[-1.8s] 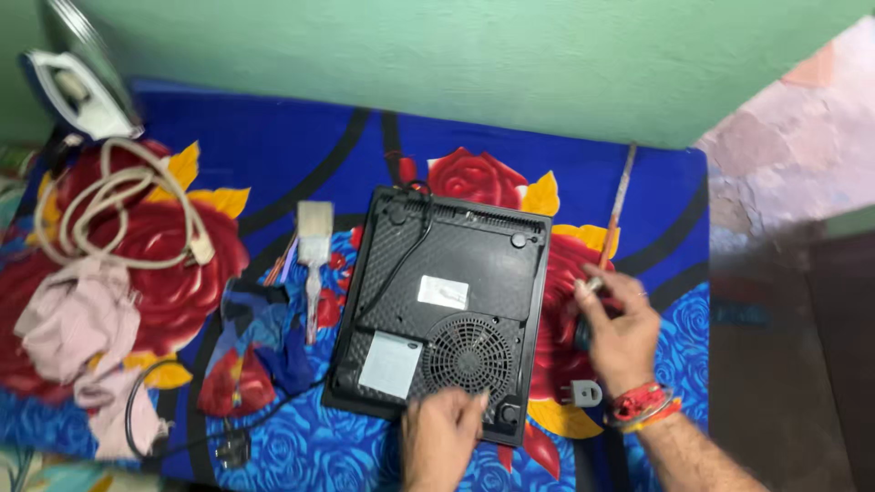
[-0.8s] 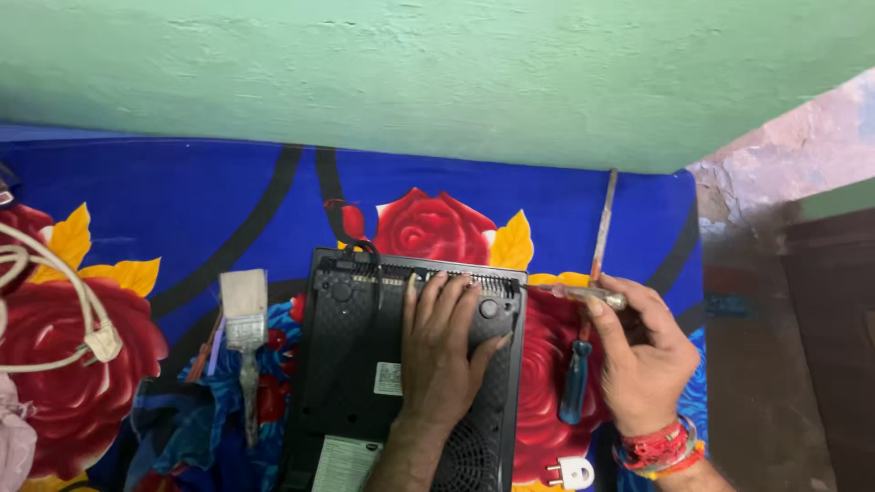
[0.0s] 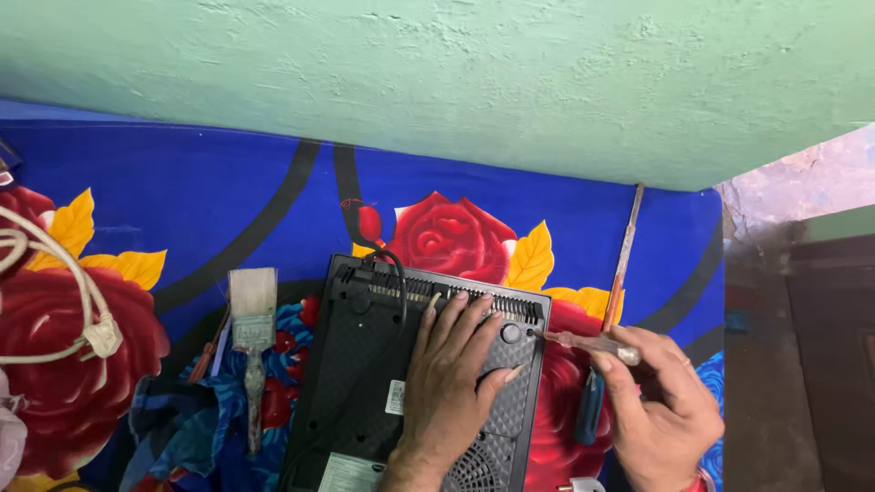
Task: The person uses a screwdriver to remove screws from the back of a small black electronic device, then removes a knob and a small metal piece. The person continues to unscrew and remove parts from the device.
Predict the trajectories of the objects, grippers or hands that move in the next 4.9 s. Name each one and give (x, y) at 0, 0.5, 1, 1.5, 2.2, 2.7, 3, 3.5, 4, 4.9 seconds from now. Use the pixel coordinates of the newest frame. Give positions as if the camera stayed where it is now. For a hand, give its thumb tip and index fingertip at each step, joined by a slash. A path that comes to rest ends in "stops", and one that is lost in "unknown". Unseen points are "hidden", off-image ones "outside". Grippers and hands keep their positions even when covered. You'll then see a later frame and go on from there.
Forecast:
small clear-handled tester screwdriver: (591, 343) (567, 341) (566, 336) (569, 330) (568, 345) (564, 346) (572, 347) (589, 337) (579, 331) (555, 343)
left hand: (516, 372)/(497, 316) (517, 372)/(503, 319) (539, 372)/(535, 324) (539, 377)/(531, 323) (540, 377)/(530, 325) (540, 379)/(535, 326) (539, 367)/(539, 331) (538, 364)/(538, 331) (538, 365)/(536, 331) (539, 363)/(547, 328)
right hand: (603, 352)/(622, 331) (566, 346)/(591, 332) (566, 345)/(573, 327) (575, 339)/(573, 312) (596, 369)/(572, 337) (586, 376)/(565, 326) (571, 355)/(571, 327) (599, 345)/(601, 321) (580, 342)/(580, 316) (556, 357)/(552, 333)

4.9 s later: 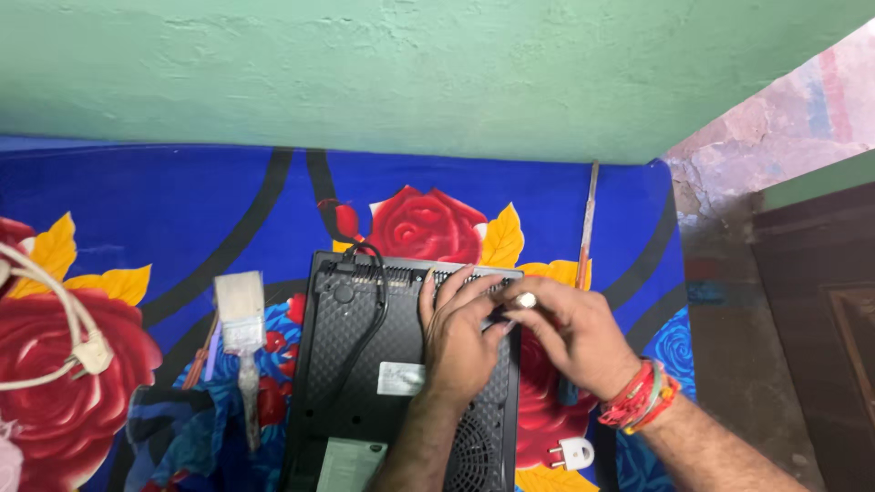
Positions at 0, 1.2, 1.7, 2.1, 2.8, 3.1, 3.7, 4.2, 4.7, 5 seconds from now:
small clear-handled tester screwdriver: (517, 303) (511, 306) (504, 309) stops
left hand: (509, 328)/(511, 295) (506, 312)/(508, 305) (511, 310)/(501, 306) (501, 311)/(497, 304) (507, 312)/(502, 301) (506, 311)/(501, 306) (501, 315)/(497, 305) (506, 311)/(500, 304) (507, 311)/(498, 302) (500, 314)/(498, 306)
right hand: (519, 316)/(513, 295) (505, 316)/(521, 295) (517, 323)/(500, 298) (503, 320)/(528, 301) (520, 327)/(505, 296) (503, 319)/(526, 303) (508, 330)/(521, 291) (517, 318)/(512, 290) (512, 315)/(511, 291) (501, 332)/(515, 288)

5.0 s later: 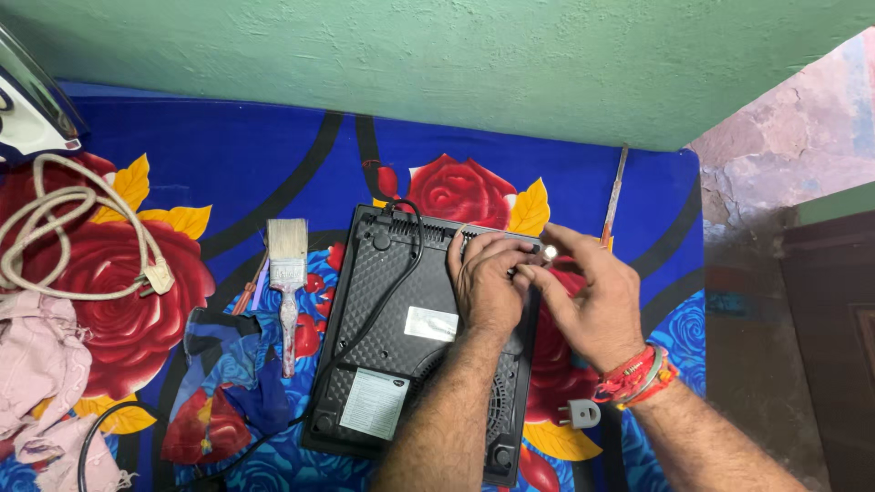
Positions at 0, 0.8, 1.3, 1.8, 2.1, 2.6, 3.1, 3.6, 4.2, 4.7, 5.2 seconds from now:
small clear-handled tester screwdriver: (540, 256) (543, 258) (563, 250) (560, 253) (548, 253) (543, 253) (538, 252) (539, 251) (547, 256) (538, 251) (542, 247)
right hand: (534, 271)/(551, 231) (533, 262)/(548, 241) (563, 247)/(577, 227) (553, 254)/(567, 231) (545, 260)/(548, 237) (536, 265)/(543, 225) (554, 263)/(536, 232) (533, 256)/(546, 236) (537, 261)/(559, 246) (548, 263)/(534, 223) (551, 261)/(544, 219)

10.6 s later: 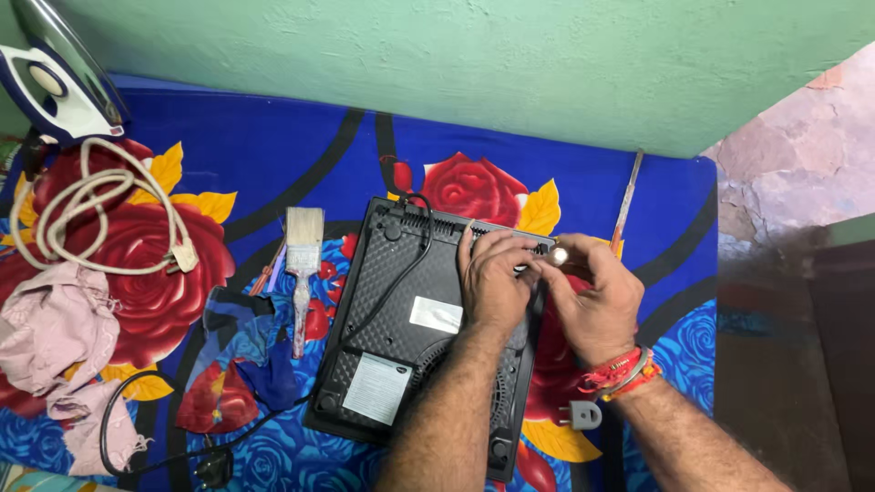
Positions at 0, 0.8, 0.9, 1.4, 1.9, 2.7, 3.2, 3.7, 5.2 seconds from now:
small clear-handled tester screwdriver: (548, 257) (545, 256) (546, 250) (550, 256) (598, 251) (510, 215) (401, 217) (377, 203) (342, 202)
left hand: (537, 270)/(534, 265) (544, 271)/(539, 258) (543, 268)/(540, 258) (544, 270)/(537, 258) (550, 284)/(537, 260) (401, 247)/(384, 228) (411, 268)/(356, 218) (410, 268)/(357, 213) (407, 275)/(369, 217)
right hand: (545, 262)/(563, 237) (548, 259)/(550, 226) (547, 259)/(550, 221) (552, 255)/(559, 228) (616, 247)/(634, 219) (530, 219)/(554, 190) (414, 225)/(432, 203) (384, 211)/(397, 183) (353, 222)/(337, 199)

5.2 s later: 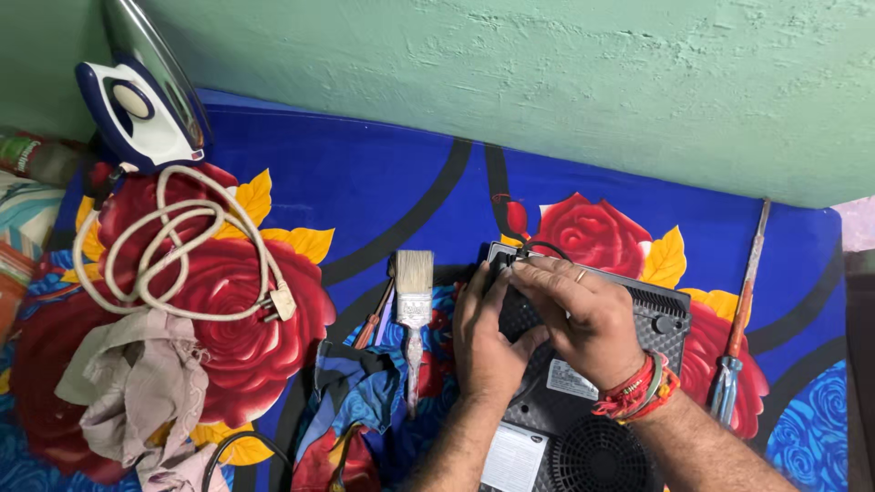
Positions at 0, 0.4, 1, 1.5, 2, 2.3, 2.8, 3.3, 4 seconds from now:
left hand: (546, 334)/(507, 270) (547, 335)/(506, 273) (541, 332)/(504, 277) (503, 279)/(511, 273) (507, 275)/(505, 262) (505, 274)/(506, 265) (507, 277)/(504, 264) (504, 282)/(506, 278) (501, 282)/(504, 277)
right hand: (528, 292)/(520, 269) (533, 286)/(522, 252) (526, 293)/(509, 268) (512, 287)/(524, 245) (515, 283)/(512, 260) (507, 294)/(516, 244) (515, 289)/(502, 248) (502, 287)/(530, 265) (508, 295)/(518, 251)

